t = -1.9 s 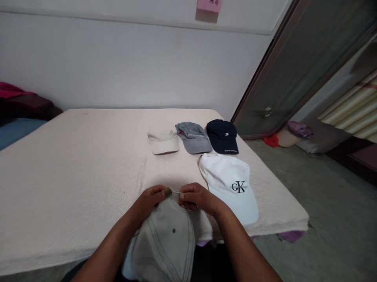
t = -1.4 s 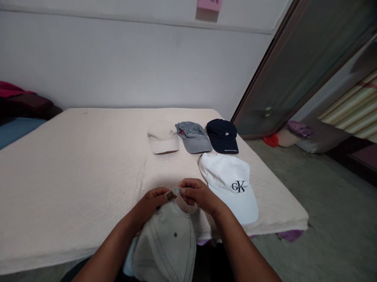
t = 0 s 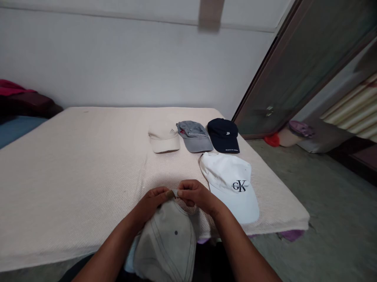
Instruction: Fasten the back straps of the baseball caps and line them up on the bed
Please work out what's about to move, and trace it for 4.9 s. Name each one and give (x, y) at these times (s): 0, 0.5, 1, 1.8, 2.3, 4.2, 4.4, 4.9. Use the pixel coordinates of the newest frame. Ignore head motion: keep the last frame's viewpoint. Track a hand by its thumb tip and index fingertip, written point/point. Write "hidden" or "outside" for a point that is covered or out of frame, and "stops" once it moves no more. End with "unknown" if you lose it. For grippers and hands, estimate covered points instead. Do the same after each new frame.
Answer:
right hand: (177, 192)/(181, 196) (177, 192)/(181, 196) (177, 194)/(181, 197) (178, 194)/(181, 197) (177, 199)/(179, 201) (175, 189)/(176, 189) (174, 188)/(175, 188) (174, 187)/(173, 193)

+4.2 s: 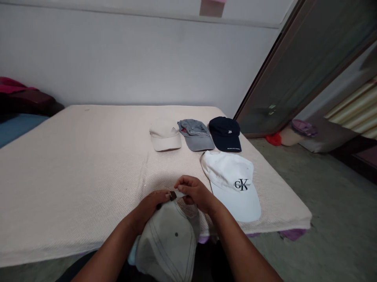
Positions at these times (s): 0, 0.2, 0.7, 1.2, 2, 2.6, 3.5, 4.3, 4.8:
pale blue polo baseball cap: (167, 240) (167, 240) (167, 240) (167, 241) (165, 241) (157, 224) (177, 185) (172, 179) (172, 179)
left hand: (173, 196)/(179, 199) (175, 196)/(180, 200) (174, 197)/(180, 200) (175, 198)/(178, 199) (173, 194)/(176, 201) (149, 176)/(157, 181) (162, 174)/(163, 170) (57, 259)/(3, 179) unknown
right hand: (177, 187)/(177, 187) (176, 186)/(176, 186) (175, 185)/(175, 191) (176, 192)/(181, 198) (171, 194)/(172, 193) (178, 197)/(174, 195) (190, 157)/(189, 153) (164, 202)/(204, 137) unknown

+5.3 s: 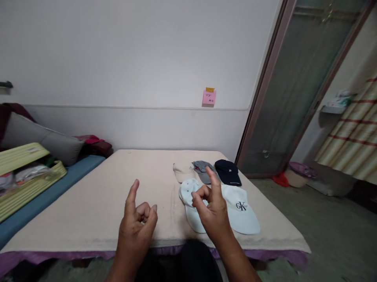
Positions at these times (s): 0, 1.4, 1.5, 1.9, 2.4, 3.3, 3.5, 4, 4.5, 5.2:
pale blue polo baseball cap: (190, 201) (190, 201) (190, 201) (195, 204) (186, 220) (208, 235) (204, 263) (203, 276) (202, 279) outside
left hand: (158, 206)/(137, 183) (196, 232)/(194, 240) (196, 233)/(193, 242) (192, 237)/(190, 245) (170, 209)/(182, 207) (204, 232)/(206, 224) (208, 243)/(212, 232) (209, 254)/(211, 248) (199, 249)/(204, 242) (195, 251)/(198, 249)
right hand: (196, 192)/(207, 168) (220, 227)/(218, 226) (221, 225)/(218, 225) (214, 220)/(216, 222) (217, 236)/(212, 232) (226, 227)/(222, 221) (213, 238)/(208, 229) (214, 241)/(208, 237) (215, 238)/(216, 234) (204, 240)/(205, 243)

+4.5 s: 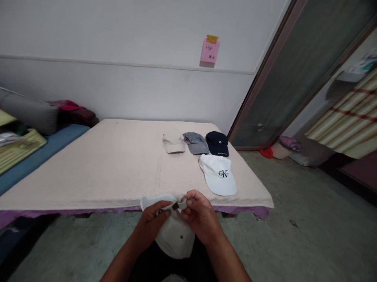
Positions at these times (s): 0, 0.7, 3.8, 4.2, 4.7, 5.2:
pale blue polo baseball cap: (174, 230) (169, 234) (121, 169) stops
white CK baseball cap: (219, 174) (219, 174) (219, 173) (193, 174) (168, 173) (188, 210)
left hand: (170, 211)/(177, 205) (166, 213)/(170, 210) (130, 206)/(127, 203) (160, 188)/(170, 192) (146, 165)/(147, 160) (184, 195)/(183, 204)
right hand: (186, 202)/(188, 199) (177, 203)/(177, 206) (224, 189)/(226, 192) (210, 198)/(211, 195) (189, 196)/(188, 194) (197, 204)/(191, 196)

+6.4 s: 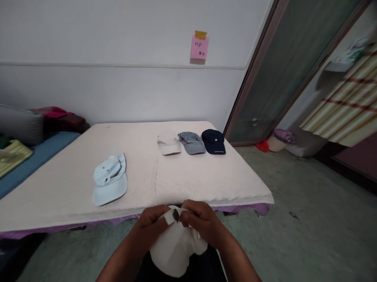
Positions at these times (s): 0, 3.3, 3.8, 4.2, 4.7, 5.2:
white CK baseball cap: (176, 243) (110, 178) stops
beige baseball cap: (169, 143) (172, 171) (163, 199) (161, 200) (184, 241) (187, 261)
left hand: (176, 217)/(177, 223) (166, 187)/(164, 188) (133, 190)/(143, 190) (139, 189)/(141, 180) (177, 218)/(180, 212) (184, 228)/(188, 222)
right hand: (183, 209)/(183, 221) (185, 190)/(179, 190) (187, 213)/(177, 204) unknown

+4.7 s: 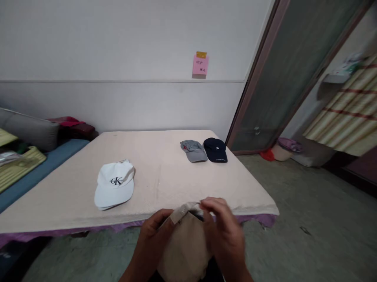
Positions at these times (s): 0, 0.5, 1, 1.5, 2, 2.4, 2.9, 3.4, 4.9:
beige baseball cap: (184, 244) (185, 263) (182, 258) (176, 269) (168, 257) (170, 246) (118, 174) (115, 180) (115, 180)
left hand: (177, 220)/(180, 215) (184, 230)/(187, 225) (178, 234)/(181, 235) (172, 241)/(173, 238) (151, 209)/(150, 204) (142, 233)/(147, 231) (103, 162)/(103, 161) (97, 169)/(95, 168) (144, 194)/(144, 193)
right hand: (206, 213)/(204, 205) (193, 227)/(184, 221) (190, 213)/(182, 216) (193, 237)/(190, 240) (201, 248)/(188, 234) (192, 212)/(188, 202) (179, 201)/(175, 198) (178, 206)/(176, 205) (198, 164)/(196, 164)

